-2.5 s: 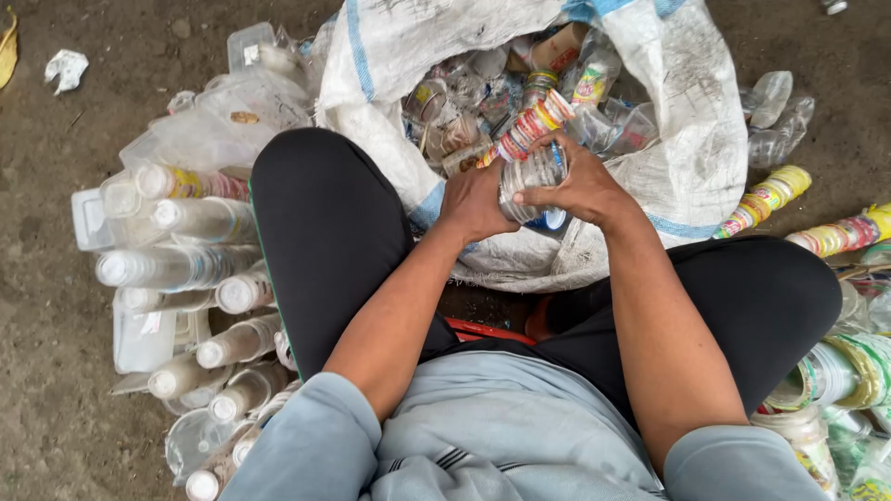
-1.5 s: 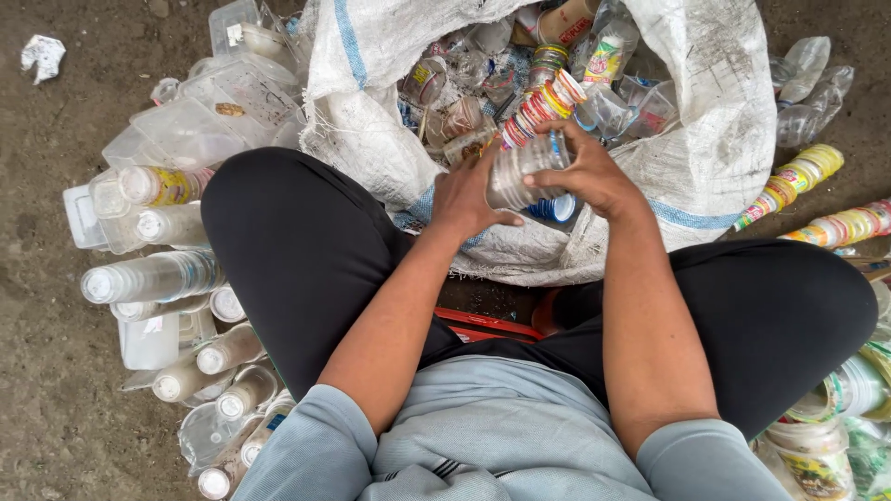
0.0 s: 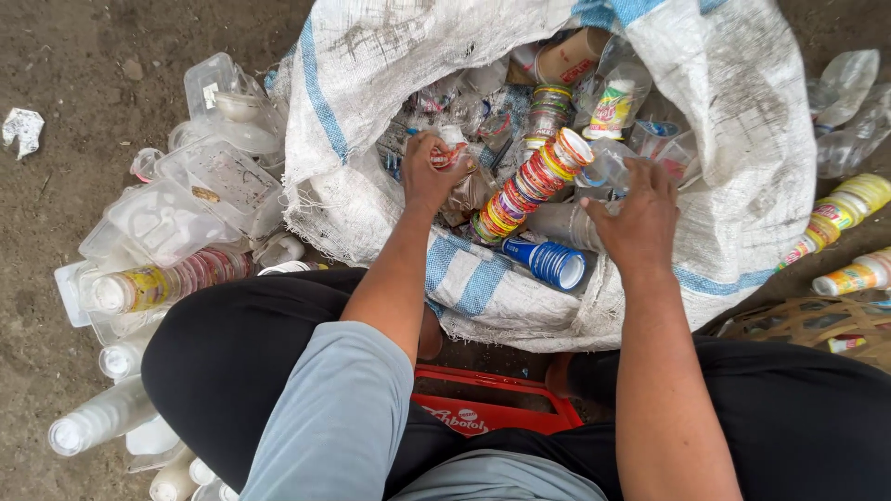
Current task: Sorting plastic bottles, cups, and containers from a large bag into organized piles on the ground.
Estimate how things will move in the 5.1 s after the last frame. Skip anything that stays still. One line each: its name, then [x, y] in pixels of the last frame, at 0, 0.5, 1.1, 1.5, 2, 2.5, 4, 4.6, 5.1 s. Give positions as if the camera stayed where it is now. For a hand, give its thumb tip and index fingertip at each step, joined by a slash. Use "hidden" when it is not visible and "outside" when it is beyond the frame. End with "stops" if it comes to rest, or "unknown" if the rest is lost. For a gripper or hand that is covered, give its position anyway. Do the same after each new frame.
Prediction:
clear cup with yellow label: [445, 153] [475, 163] [478, 156] [540, 165] [544, 197] [502, 189] [523, 230] [517, 248] [503, 260]
red printed film lid: [447, 150] [486, 148] [491, 150] [555, 164] [564, 198] [520, 188] [537, 233] [533, 245] [554, 248]
left hand: [467, 160]/[444, 153] [488, 188]/[464, 151] [473, 171]/[465, 130] [541, 185]/[537, 142] [536, 214]/[563, 140] [533, 225]/[516, 164] [490, 215]/[551, 216] [527, 279]/[527, 276] [520, 291]/[503, 275]
right hand: [586, 204]/[624, 163] [587, 187]/[594, 154] [567, 200]/[580, 162] [569, 193]/[574, 154] [610, 240]/[605, 185] [551, 222]/[555, 212] [554, 262]/[554, 253] [537, 296]/[548, 278] [524, 286]/[529, 281]

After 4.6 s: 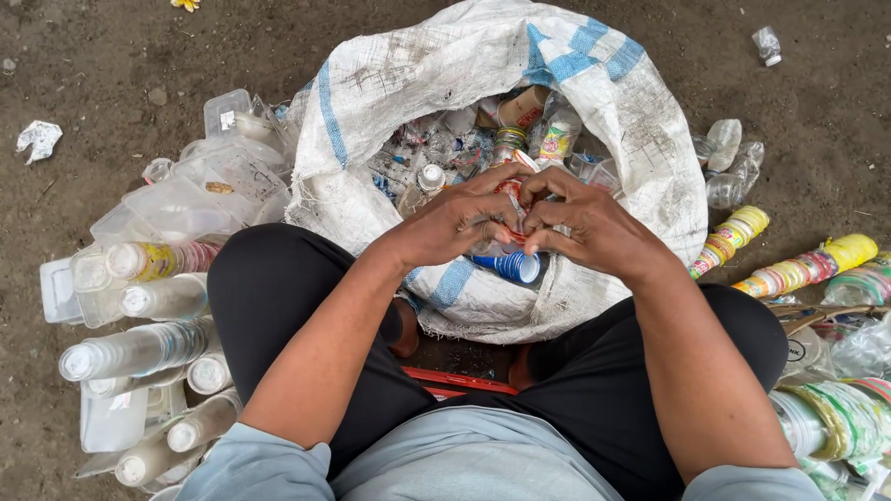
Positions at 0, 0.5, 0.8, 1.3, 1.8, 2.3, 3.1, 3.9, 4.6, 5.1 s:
clear cup with yellow label: [504, 212] [492, 223] [488, 219] [509, 204] [499, 214] [489, 205] [485, 239] [495, 223] [500, 258] [466, 355]
red printed film lid: [517, 209] [533, 213] [542, 215] [529, 203] [548, 211] [544, 194] [523, 198] hidden hidden hidden
left hand: [511, 238]/[511, 237] [506, 245]/[492, 236] [491, 200]/[481, 206] [540, 229]/[530, 190] [508, 217]/[492, 211] [504, 220]/[484, 208] [489, 211]/[478, 228] [515, 264]/[496, 190] [502, 302]/[529, 204] [491, 368]/[480, 323]
right hand: [520, 248]/[528, 237] [508, 246]/[512, 243] [535, 186]/[538, 200] [542, 166]/[536, 182] [574, 153]/[565, 174] [518, 207]/[536, 184] [534, 196]/[531, 194] [516, 195]/[519, 197] [557, 214]/[551, 213] unknown

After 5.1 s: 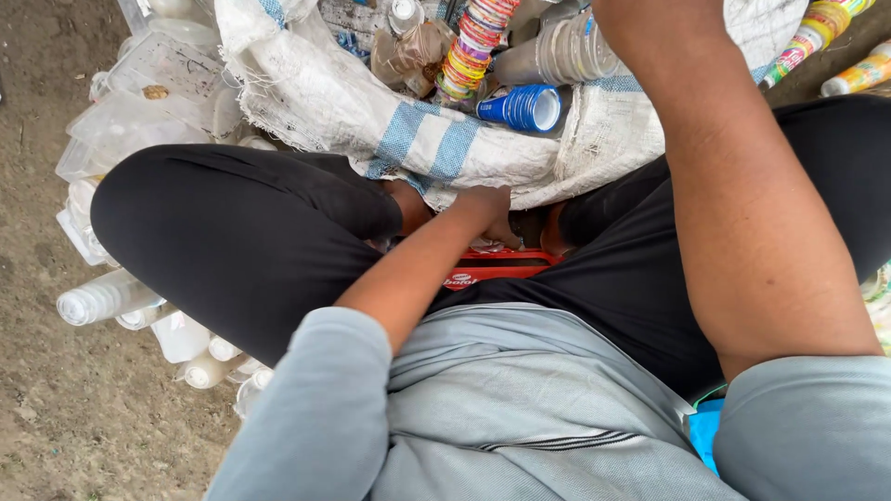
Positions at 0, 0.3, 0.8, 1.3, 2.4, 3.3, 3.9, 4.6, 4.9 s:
clear cup with yellow label: [486, 245] [485, 243] [467, 242] [471, 211] hidden hidden [133, 242] [144, 239] [150, 224]
red printed film lid: hidden hidden hidden [544, 50] [259, 265] hidden hidden hidden hidden
left hand: [514, 254]/[497, 207] [513, 247]/[484, 217] [515, 237]/[493, 236] [506, 198]/[488, 173] unknown

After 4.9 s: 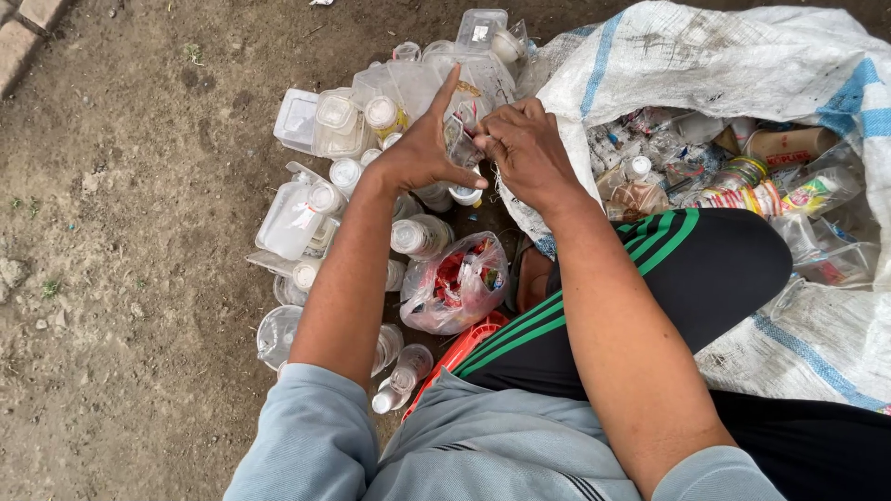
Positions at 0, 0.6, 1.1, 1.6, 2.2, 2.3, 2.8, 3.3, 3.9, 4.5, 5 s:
clear cup with yellow label: [461, 142] [453, 134] [474, 133] [464, 113] [465, 97] [466, 91] [464, 94] [445, 81] [396, 129] [414, 142] [423, 149]
left hand: [478, 189]/[455, 66] [443, 177]/[450, 44] [443, 180]/[483, 66] [456, 144]/[444, 16] [459, 122]/[455, 35] [453, 112]/[451, 32] [467, 97]/[459, 47] [454, 131]/[430, 65] [400, 151]/[391, 111] [403, 163]/[397, 135] [410, 162]/[410, 142]
right hand: [476, 141]/[479, 137] [482, 150]/[484, 151] [488, 127]/[500, 134] [474, 134]/[477, 119] [471, 121]/[466, 124] [472, 116]/[463, 120] [470, 117]/[456, 103] [472, 119]/[462, 104] [507, 99]/[529, 63] [508, 85]/[538, 48] [509, 53]/[534, 22]

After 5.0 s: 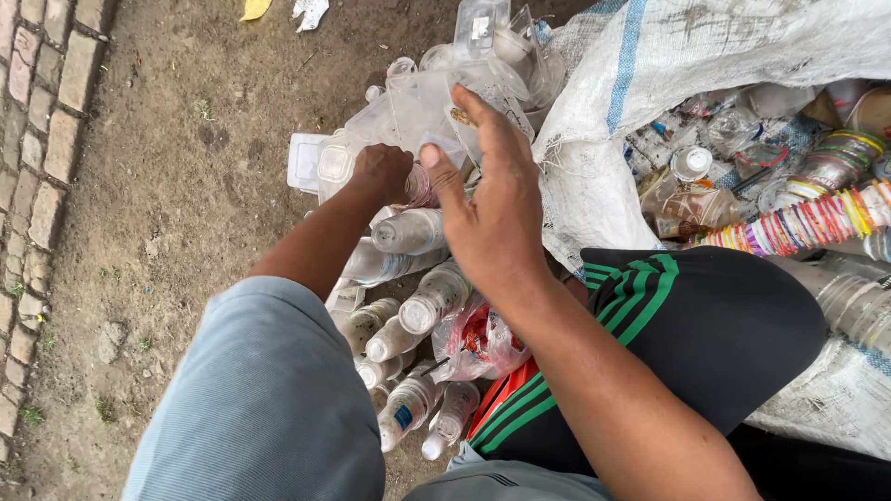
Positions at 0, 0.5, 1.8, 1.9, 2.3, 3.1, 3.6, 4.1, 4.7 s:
clear cup with yellow label: [409, 181] [402, 187] [382, 180] [385, 180] [350, 199] stops
brown-stained lidded cup with red lettering: [866, 109] [866, 109] [866, 109] [866, 109] [866, 109] [866, 109] [866, 109] [821, 119] [845, 128]
left hand: [399, 197]/[395, 175] [407, 202]/[390, 158] [396, 191]/[375, 158] [397, 183]/[374, 155] [331, 153]/[308, 114] [647, 198]/[637, 163] [658, 202]/[633, 190] [602, 211]/[608, 191] [754, 194]/[753, 107]
right hand: [433, 150]/[461, 94] [499, 126]/[512, 69] [441, 231]/[430, 181] [460, 221]/[452, 166] outside [860, 280]/[874, 253] [882, 187]/outside [850, 119]/[854, 100] [839, 173]/[888, 112]

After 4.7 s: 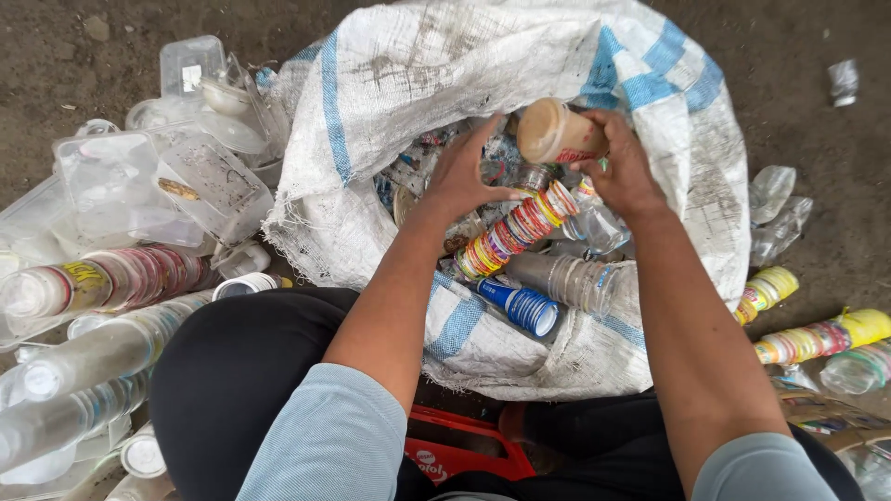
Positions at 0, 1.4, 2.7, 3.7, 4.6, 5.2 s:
brown-stained lidded cup with red lettering: [560, 134] [728, 295] [697, 276] [660, 283] [619, 271] [605, 277]
clear lidded cup with black straw: hidden [461, 202] [503, 191] [525, 211] [527, 197] [496, 200]
left hand: [516, 194]/[497, 116] [442, 227]/[449, 230] [521, 235]/[494, 187] [535, 260]/[510, 209] [538, 259]/[527, 207] [505, 255]/[487, 194]
right hand: [570, 168]/[587, 115] [668, 311]/[760, 216] [655, 299]/[715, 216] [635, 299]/[670, 215] [584, 284]/[622, 202] [581, 296]/[608, 224]

